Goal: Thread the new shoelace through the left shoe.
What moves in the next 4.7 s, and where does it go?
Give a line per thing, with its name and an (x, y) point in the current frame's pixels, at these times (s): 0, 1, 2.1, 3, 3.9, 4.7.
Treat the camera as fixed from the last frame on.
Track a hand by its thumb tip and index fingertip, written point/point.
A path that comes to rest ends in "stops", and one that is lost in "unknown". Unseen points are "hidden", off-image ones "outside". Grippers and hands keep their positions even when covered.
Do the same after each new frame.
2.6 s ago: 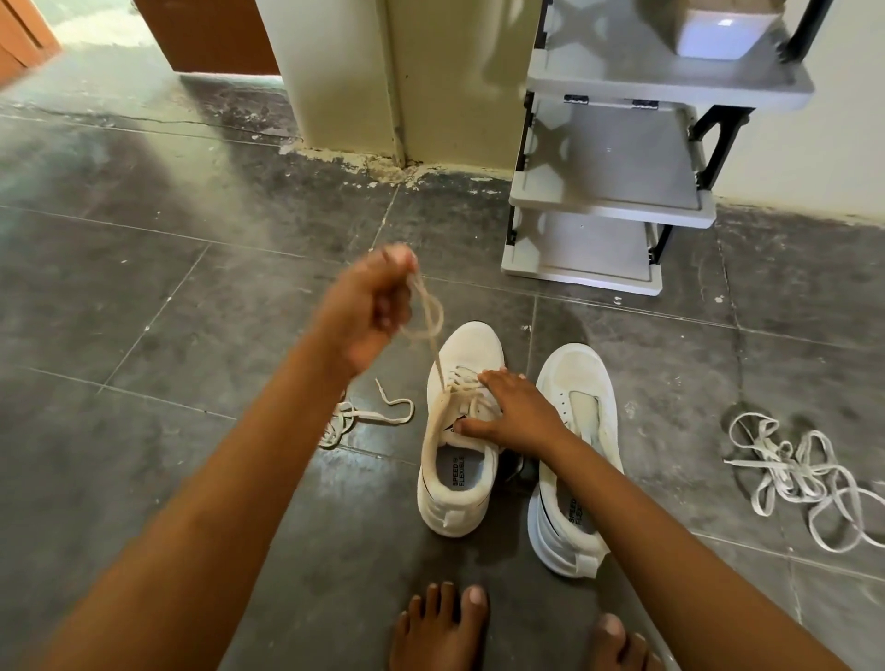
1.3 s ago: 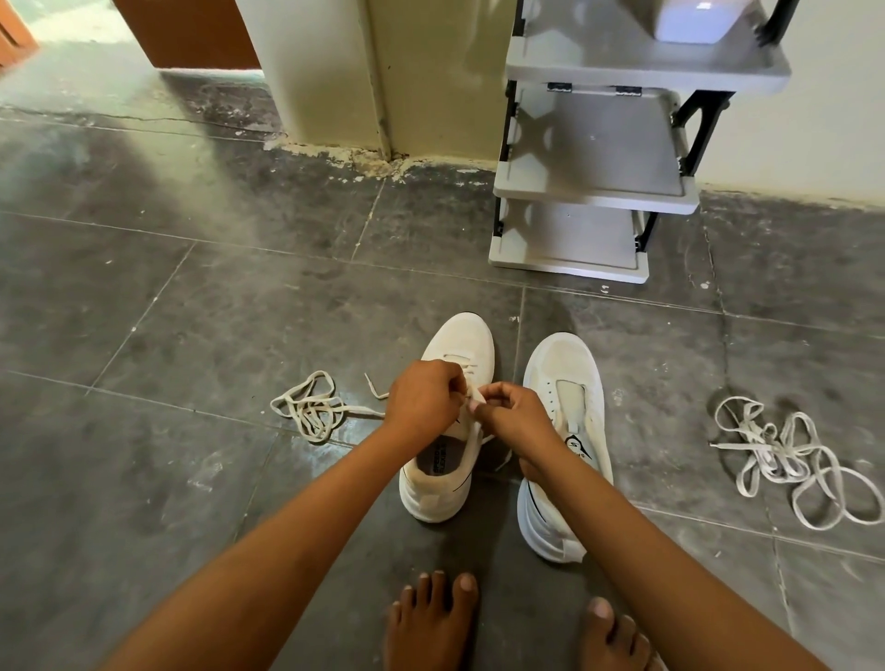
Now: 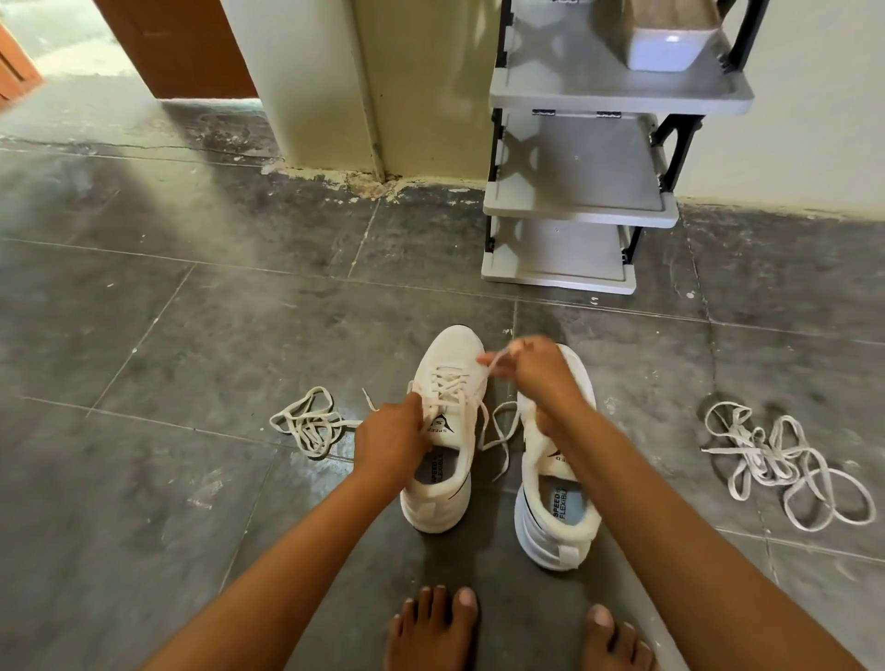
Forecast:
white shoelace: (477, 385) (475, 390) (461, 406) (495, 360) (457, 391) (439, 396)
left hand: (422, 426)/(411, 414) (419, 407)/(408, 413) (419, 407)/(401, 420) (481, 356)/(504, 369) (421, 355)/(426, 348) (414, 409)/(420, 407)
right hand: (507, 348)/(504, 351) (516, 284)/(516, 311) (488, 421)/(489, 422) (499, 303)/(489, 283) (487, 376)/(489, 334) (443, 397)/(441, 403)

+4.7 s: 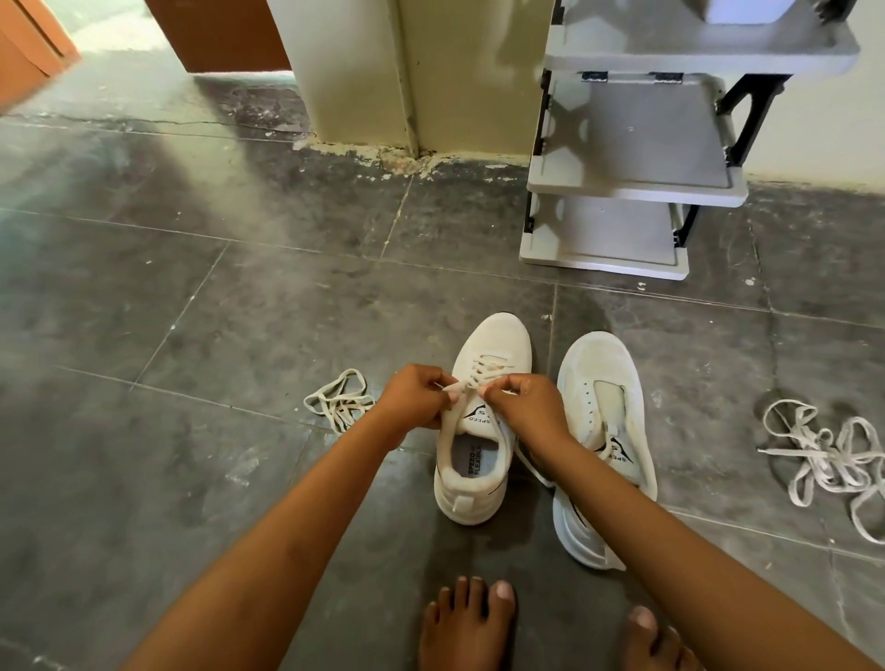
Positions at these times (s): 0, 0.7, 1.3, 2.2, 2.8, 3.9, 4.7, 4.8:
white shoelace: (477, 383) (472, 384) (471, 382) (458, 371) (470, 382) (499, 392) (495, 381) (493, 380)
left hand: (452, 396)/(457, 394) (453, 392)/(459, 391) (458, 391)/(465, 390) (424, 311)/(438, 318) (457, 329)/(462, 349) (491, 397)/(492, 391) (485, 398)/(494, 401) (482, 399)/(493, 396)
right hand: (482, 385)/(480, 391) (472, 383)/(473, 384) (474, 386)/(469, 387) (469, 416)/(479, 362) (472, 423)/(501, 356) (495, 413)/(506, 409) (492, 413)/(506, 402) (491, 413)/(505, 402)

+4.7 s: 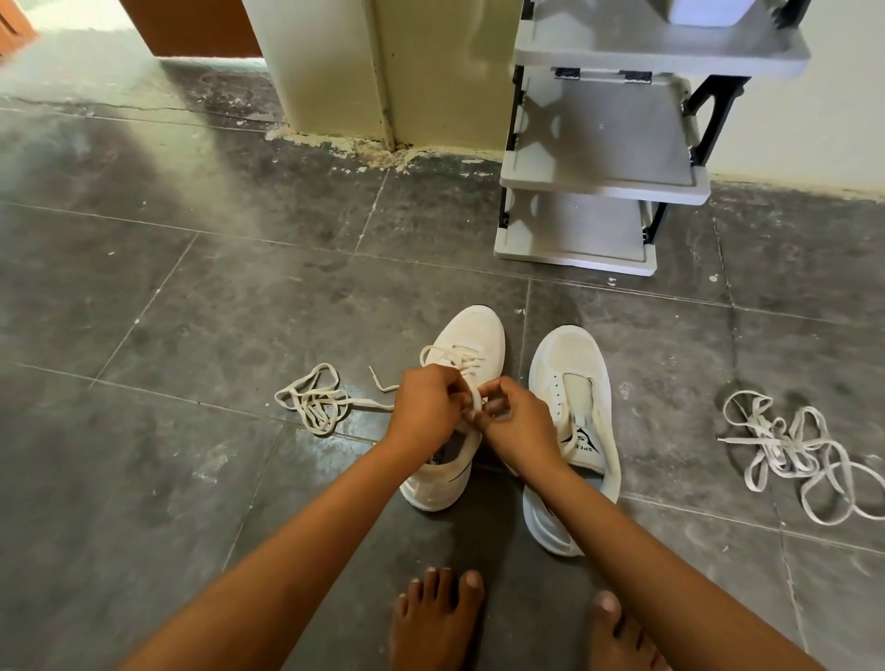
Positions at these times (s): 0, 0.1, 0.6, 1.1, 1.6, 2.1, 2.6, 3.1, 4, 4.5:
white shoelace: (466, 374) (464, 373) (477, 388) (461, 356) (478, 386) (489, 382) (466, 387) (468, 395) (492, 387) (490, 358)
left hand: (456, 390)/(465, 394) (454, 392)/(464, 388) (458, 390)/(464, 386) (465, 397)/(473, 397) (466, 401)/(474, 373) (428, 430)/(408, 398) (437, 401)/(422, 396) (436, 407)/(418, 404) (446, 366)/(433, 369) (447, 332)/(462, 357)
right hand: (463, 405)/(477, 394) (462, 406)/(476, 394) (475, 402)/(477, 394) (483, 411)/(478, 402) (480, 388)/(478, 390) (572, 331)/(559, 331) (481, 394)/(497, 402) (484, 403)/(479, 428) (520, 311)/(502, 301) (541, 283)/(534, 280)

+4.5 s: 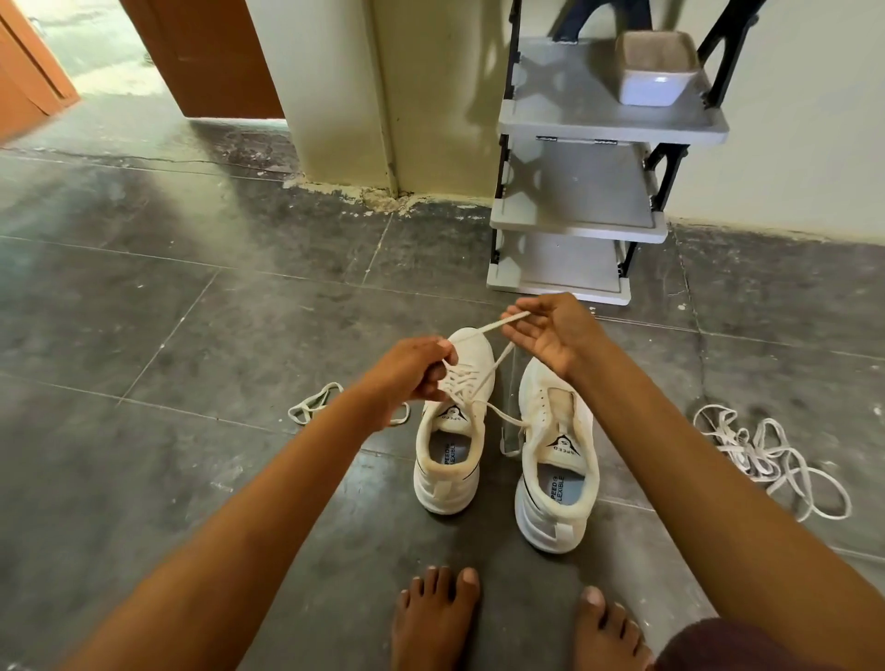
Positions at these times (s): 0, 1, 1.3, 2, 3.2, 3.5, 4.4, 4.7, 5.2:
white shoelace: (481, 368) (454, 387) (449, 389) (448, 392) (457, 391) (434, 389) (433, 372) (457, 392) (458, 389)
left hand: (445, 347)/(458, 366) (444, 409)/(432, 394) (424, 404)/(427, 406) (427, 405)/(432, 405) (430, 395)/(436, 401) (397, 330)/(407, 329) (394, 331)/(401, 346) (413, 374)/(435, 365) (448, 415)/(450, 416)
right hand: (523, 306)/(517, 302) (462, 385)/(459, 392) (451, 394)/(448, 396) (441, 393)/(444, 394) (443, 412)/(462, 375) (445, 427)/(461, 378) (445, 428)/(470, 377) (457, 420)/(472, 411) (457, 417)/(470, 402)

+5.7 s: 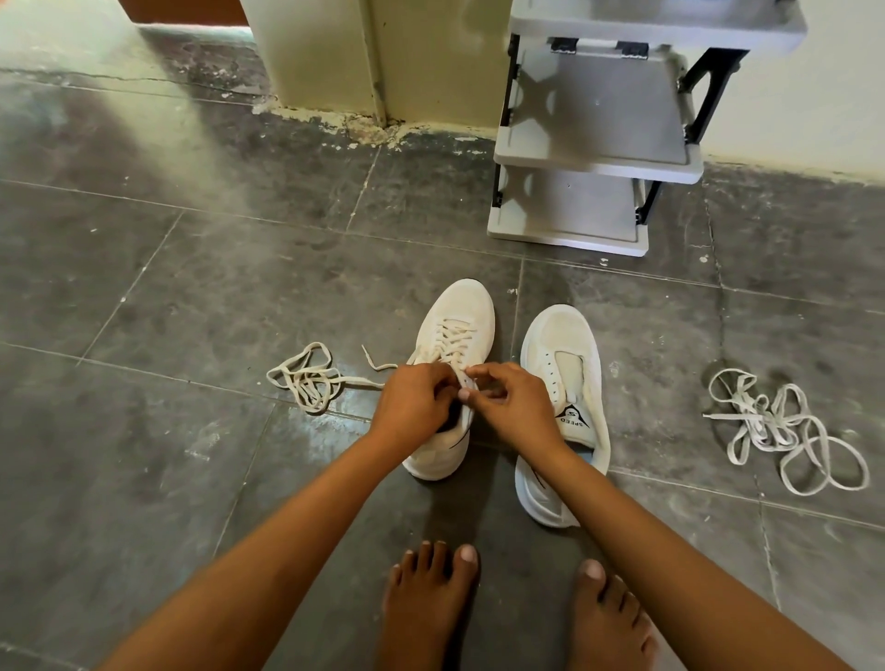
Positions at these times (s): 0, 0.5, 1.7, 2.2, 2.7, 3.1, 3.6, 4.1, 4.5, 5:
white shoelace: (454, 351) (456, 348) (460, 354) (469, 361) (457, 356) (458, 356) (475, 353) (466, 356) (457, 346) (453, 355)
left hand: (450, 382)/(452, 388) (454, 384)/(454, 367) (433, 374)/(434, 352) (436, 375)/(429, 370) (435, 373)/(426, 370) (437, 372)/(426, 369) (438, 369)/(447, 364) (417, 355)/(428, 368) (434, 347)/(447, 348) (437, 385)/(428, 370)
right hand: (460, 387)/(465, 368) (464, 374)/(466, 371) (483, 367)/(490, 371) (499, 314)/(497, 337) (498, 381)/(486, 382) (487, 383)/(486, 388) (488, 319)/(476, 290) (519, 328)/(507, 319) (450, 357)/(444, 324) (461, 364)/(457, 370)

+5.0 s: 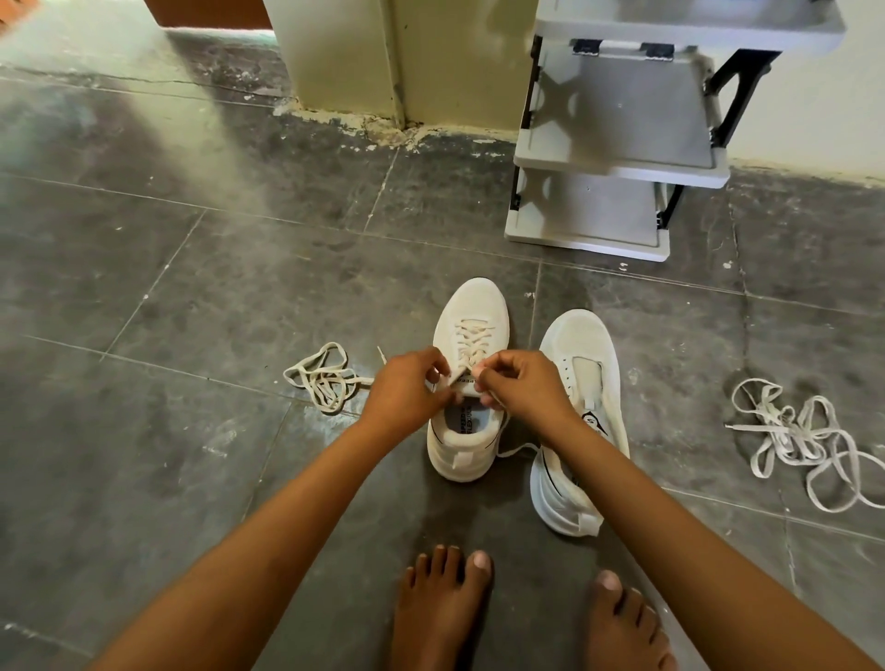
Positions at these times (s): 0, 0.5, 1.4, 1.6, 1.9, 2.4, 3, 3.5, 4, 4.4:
white shoelace: (470, 358) (463, 355) (464, 349) (465, 350) (461, 360) (454, 364) (448, 366) (467, 338) (477, 339) (474, 329)
left hand: (454, 388)/(445, 372) (436, 378)/(444, 379) (438, 367)/(445, 373) (444, 370)/(444, 374) (417, 343)/(426, 351) (441, 374)/(416, 398) (399, 328)/(414, 341) (418, 216)/(423, 213) (444, 197)/(455, 191) (448, 204)/(464, 192)
right hand: (478, 368)/(474, 374) (454, 371)/(457, 375) (451, 369)/(453, 371) (450, 376)/(457, 376) (468, 409)/(479, 346) (471, 392)/(481, 341) (476, 395)/(500, 366) (516, 277)/(481, 273) (492, 200)/(493, 207) (482, 203)/(482, 200)

